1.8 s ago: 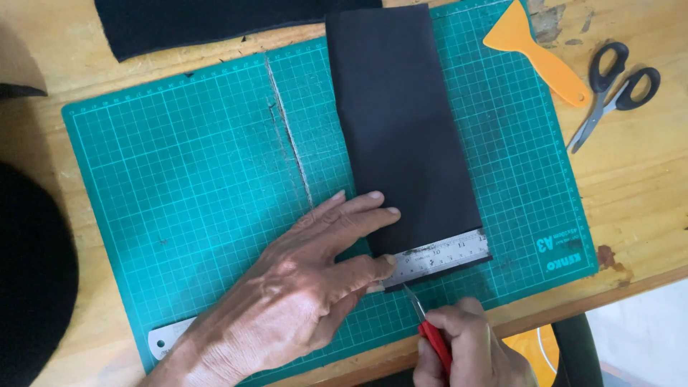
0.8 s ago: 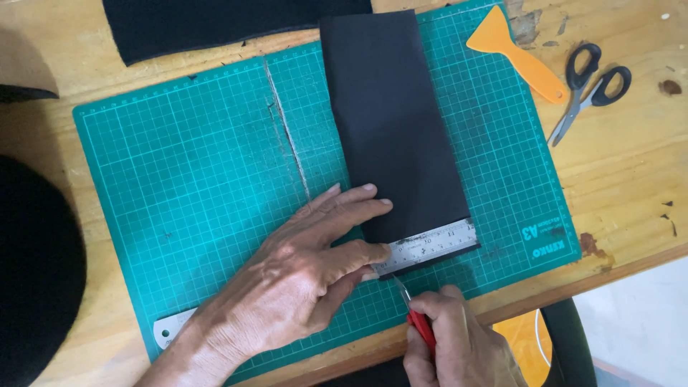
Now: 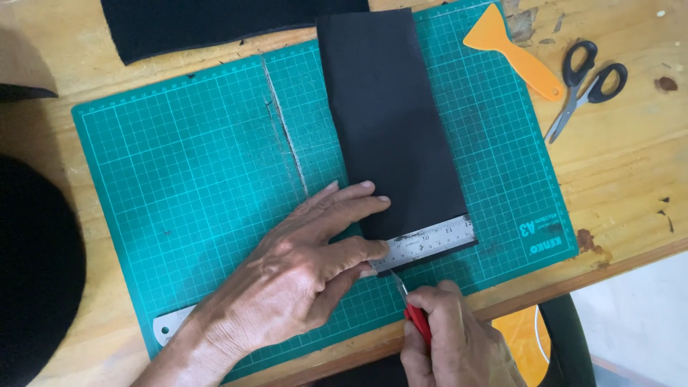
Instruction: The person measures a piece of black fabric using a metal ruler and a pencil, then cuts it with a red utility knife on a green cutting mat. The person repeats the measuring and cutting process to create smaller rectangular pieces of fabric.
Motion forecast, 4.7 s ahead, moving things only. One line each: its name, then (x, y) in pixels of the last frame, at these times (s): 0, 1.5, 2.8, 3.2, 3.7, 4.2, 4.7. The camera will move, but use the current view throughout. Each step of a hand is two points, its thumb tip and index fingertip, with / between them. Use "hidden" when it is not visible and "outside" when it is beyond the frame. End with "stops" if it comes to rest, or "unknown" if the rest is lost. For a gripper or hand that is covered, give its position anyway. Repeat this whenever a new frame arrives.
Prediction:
metal ruler: (402, 249) (402, 257) (403, 257) (402, 257) (403, 256) (401, 258) (390, 265)

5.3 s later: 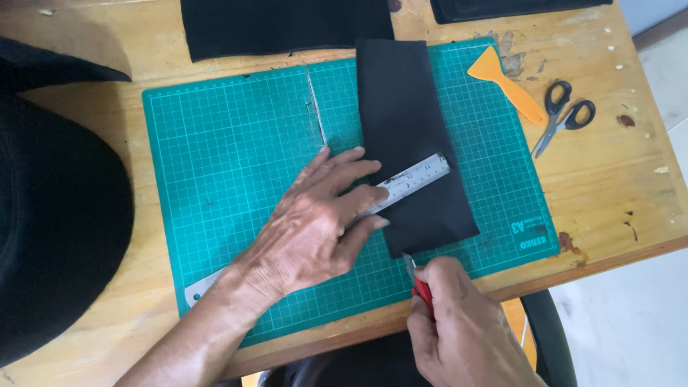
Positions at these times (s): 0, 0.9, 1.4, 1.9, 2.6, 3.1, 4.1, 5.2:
metal ruler: (396, 188) (378, 203) (395, 214) (475, 209) (292, 121) (253, 237) (253, 237) (249, 174)
red utility knife: (425, 293) (426, 297) (452, 316) (531, 136) (545, 149) stops
black rectangular fabric piece: (410, 143) (410, 143) (410, 143) (410, 143) (402, 146) (380, 163) (370, 190) (364, 180)
left hand: (381, 224)/(385, 198) (387, 236)/(380, 205) (390, 237)/(382, 204) (373, 208)/(376, 182) (297, 165)/(291, 154) (338, 189)/(327, 160) (366, 60)/(367, 30) (270, 136)/(240, 92)
right hand: (419, 304)/(428, 295) (426, 308)/(430, 305) (449, 287)/(457, 279) (540, 137)/(528, 113) (426, 210)/(418, 178) (408, 149)/(399, 115) (397, 56)/(396, 43) (408, 81)/(403, 63)

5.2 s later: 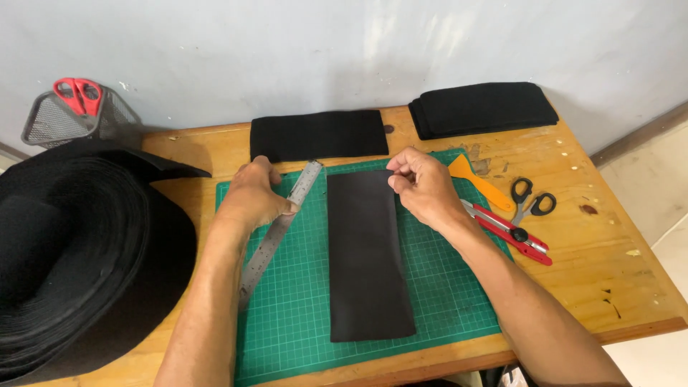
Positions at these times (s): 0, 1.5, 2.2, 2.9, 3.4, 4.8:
metal ruler: (273, 236) (386, 255) (391, 254) (388, 252) (399, 256) (411, 255)
black rectangular fabric piece: (367, 254) (392, 264) (367, 276) (377, 262) stops
left hand: (293, 216)/(277, 186) (382, 209)/(369, 187) (387, 234)/(378, 190) (396, 279)/(380, 188) (403, 278)/(378, 194) (418, 315)/(391, 208)
right hand: (394, 180)/(390, 168) (396, 191)/(397, 176) (397, 185)/(388, 177) (418, 291)/(416, 289) (440, 332)/(433, 318) (441, 315)/(448, 325)

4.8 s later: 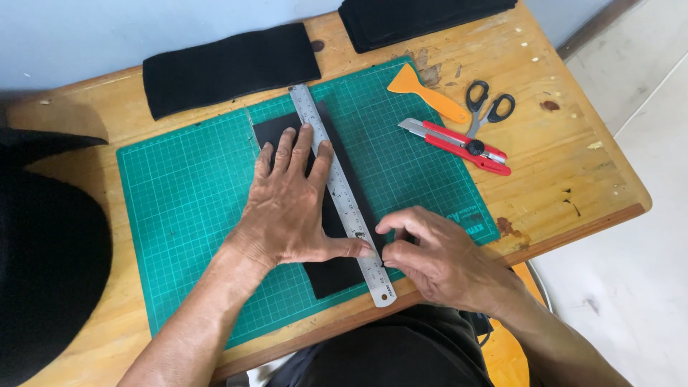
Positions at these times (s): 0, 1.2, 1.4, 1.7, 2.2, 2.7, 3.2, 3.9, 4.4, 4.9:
left hand: (372, 254)/(326, 142) (358, 234)/(320, 142) (359, 234)/(321, 142) (359, 234)/(322, 141) (359, 236)/(322, 158) (358, 243)/(324, 153) (361, 246)/(325, 153) (365, 251)/(324, 150) stops
right hand: (390, 252)/(399, 260) (322, 104)/(320, 95) (322, 103)/(318, 97) (322, 103)/(318, 96) (322, 104)/(318, 96) (321, 105)/(319, 96) (394, 269)/(380, 264) (390, 259)/(386, 268) (422, 262)/(385, 264) (409, 275)/(388, 270)

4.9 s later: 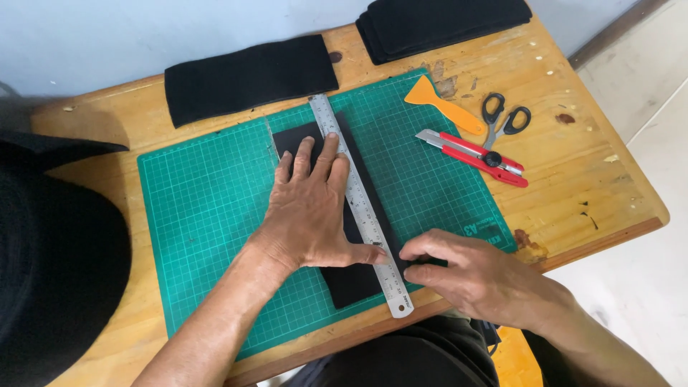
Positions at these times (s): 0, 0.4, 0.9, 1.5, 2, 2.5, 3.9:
left hand: (385, 262)/(342, 160) (381, 259)/(341, 160) (384, 260)/(341, 159) (386, 261)/(342, 156) (377, 244)/(345, 161) stops
right hand: (429, 284)/(409, 279) (398, 273)/(408, 285) (340, 111)/(339, 100) (337, 108)/(336, 101) (359, 153)/(356, 137) (416, 278)/(405, 274) (337, 128)/(338, 107)

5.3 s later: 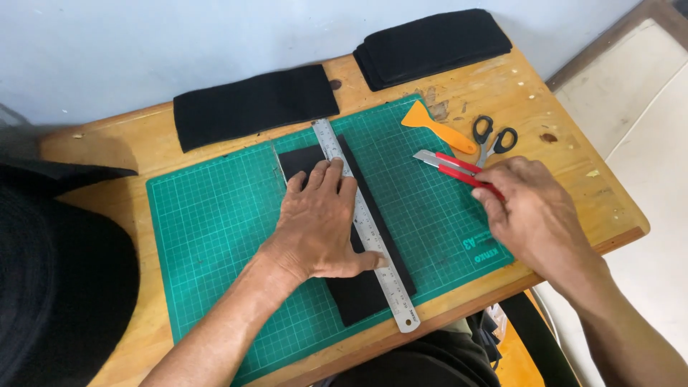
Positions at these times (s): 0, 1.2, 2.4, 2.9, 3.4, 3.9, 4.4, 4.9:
red utility knife: (467, 173) (386, 159) (363, 168) (352, 161) (351, 171) (352, 180) (367, 207) (381, 241)
left hand: (387, 266)/(349, 184) (386, 267)/(349, 185) (385, 264)/(356, 186) (383, 263)/(355, 182) (385, 262)/(356, 168) (383, 262)/(354, 174) (384, 259)/(357, 182) (383, 258)/(354, 187)
right hand: (475, 197)/(478, 179) (378, 178)/(384, 122) (366, 183)/(358, 139) (360, 186)/(351, 138) (360, 191)/(347, 143) (363, 203)/(352, 151) (371, 227)/(363, 173) (385, 264)/(376, 203)

